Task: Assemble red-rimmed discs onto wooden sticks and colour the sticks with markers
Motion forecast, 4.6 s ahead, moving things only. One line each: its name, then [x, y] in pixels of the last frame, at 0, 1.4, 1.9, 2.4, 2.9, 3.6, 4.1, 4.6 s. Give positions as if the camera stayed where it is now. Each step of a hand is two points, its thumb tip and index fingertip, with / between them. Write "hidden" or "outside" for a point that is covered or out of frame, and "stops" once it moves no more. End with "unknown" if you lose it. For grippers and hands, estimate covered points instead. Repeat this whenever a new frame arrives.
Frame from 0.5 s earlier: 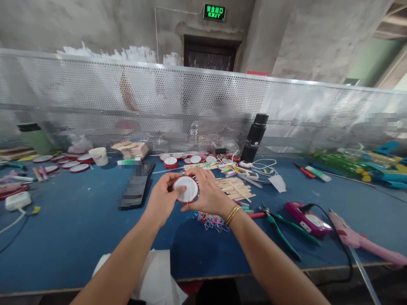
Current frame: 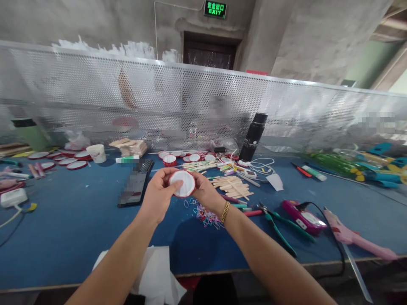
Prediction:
left hand: [185, 180]/[177, 171] [179, 176]/[182, 174] [182, 176]/[182, 177] [182, 176]/[182, 177] [187, 178]/[184, 172] [182, 178]/[180, 175] [178, 183]/[179, 183] [193, 186]/[193, 187]
right hand: [181, 191]/[185, 181] [188, 183]/[189, 185] [189, 185]/[189, 187] [189, 184]/[189, 187] [189, 181]/[193, 181] [206, 203]/[207, 201] [198, 183]/[205, 186] [188, 186]/[192, 191]

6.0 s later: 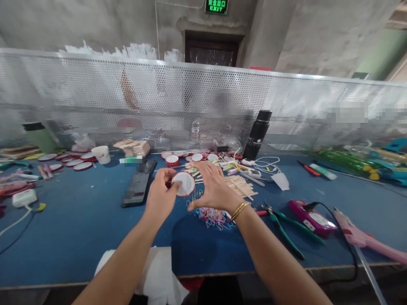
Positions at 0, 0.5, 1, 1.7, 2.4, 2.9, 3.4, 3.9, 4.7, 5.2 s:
left hand: [179, 182]/[175, 174] [185, 184]/[181, 177] [189, 184]/[181, 179] [189, 182]/[181, 180] [184, 177]/[176, 176] [182, 177]/[175, 174] [181, 174]/[179, 174] [186, 176]/[185, 176] [181, 181]/[177, 177] [180, 183]/[185, 181]
right hand: [186, 210]/[190, 165] [181, 212]/[185, 170] [181, 215]/[184, 173] [181, 216]/[183, 176] [180, 193]/[187, 174] [196, 171]/[193, 174] [193, 172]/[195, 181] [199, 170]/[199, 178] [212, 197]/[208, 198] [202, 184]/[201, 181]

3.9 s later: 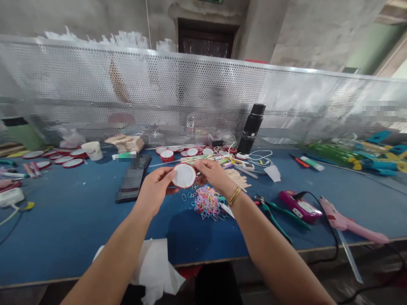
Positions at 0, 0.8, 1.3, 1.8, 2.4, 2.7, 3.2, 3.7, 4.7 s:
left hand: [180, 170]/[179, 170] [175, 175]/[171, 172] [175, 177]/[179, 175] [177, 178]/[180, 176] [177, 177]/[180, 176] [177, 177]/[180, 175] [179, 178]/[181, 177] [187, 184]/[187, 184] [173, 181]/[175, 183]
right hand: [193, 164]/[193, 172] [207, 190]/[203, 191] [197, 178]/[195, 175] [203, 188]/[200, 189] [203, 201]/[197, 201] [200, 205]/[197, 205] [197, 189]/[195, 189] [192, 181]/[192, 183] [185, 202]/[177, 203]

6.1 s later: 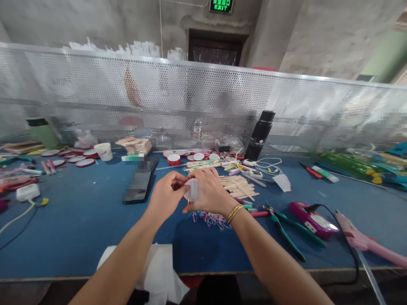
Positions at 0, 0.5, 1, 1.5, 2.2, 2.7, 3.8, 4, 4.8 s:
red-rimmed white disc: [192, 190] [192, 185] [190, 182] [186, 178] [187, 180] [188, 181] [196, 177] [196, 177] [190, 182]
left hand: [189, 186]/[187, 182] [186, 182]/[181, 182] [182, 181]/[178, 179] [180, 177]/[175, 176] [181, 177]/[178, 173] [183, 177]/[183, 173] [191, 187]/[191, 168] [192, 188]/[192, 169] [184, 172]/[183, 171]
right hand: [182, 213]/[188, 179] [179, 209]/[190, 172] [179, 203]/[191, 171] [182, 188]/[192, 171] [193, 174]/[187, 177] [196, 174]/[190, 183] [200, 171]/[193, 167] [201, 170]/[194, 165] [199, 174]/[190, 167]

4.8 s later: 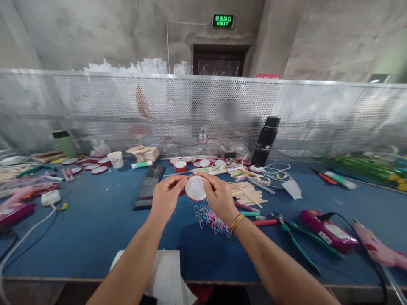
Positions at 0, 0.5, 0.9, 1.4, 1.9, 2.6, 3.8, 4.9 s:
red-rimmed white disc: [196, 188] [195, 190] [196, 188] [194, 191] [200, 184] [202, 180] [199, 185] [197, 187]
left hand: [190, 179]/[190, 178] [189, 181]/[184, 183] [190, 178]/[187, 179] [190, 181]/[186, 183] [200, 190]/[196, 174] [197, 186]/[193, 172] [191, 184]/[192, 188] [191, 185]/[191, 179]
right hand: [205, 180]/[196, 173] [203, 183]/[193, 175] [204, 182]/[194, 174] [201, 184]/[192, 178] [207, 179]/[199, 173] [210, 175]/[202, 170] [195, 197]/[197, 177] [195, 198]/[196, 177]

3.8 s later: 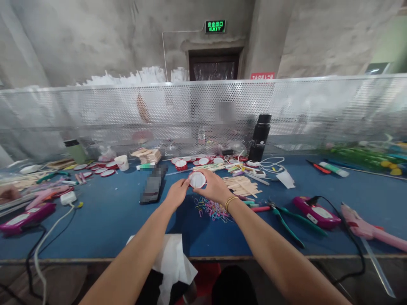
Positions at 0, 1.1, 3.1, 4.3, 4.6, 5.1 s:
red-rimmed white disc: [198, 180] [196, 181] [188, 191] stops
white marker with green tip: hidden hidden [244, 216] [251, 197] [252, 194] [249, 194]
left hand: [191, 179]/[192, 183] [191, 180]/[191, 175] [190, 180]/[193, 180] [218, 206]/[219, 199] [231, 215]/[236, 212] [228, 209]/[229, 209]

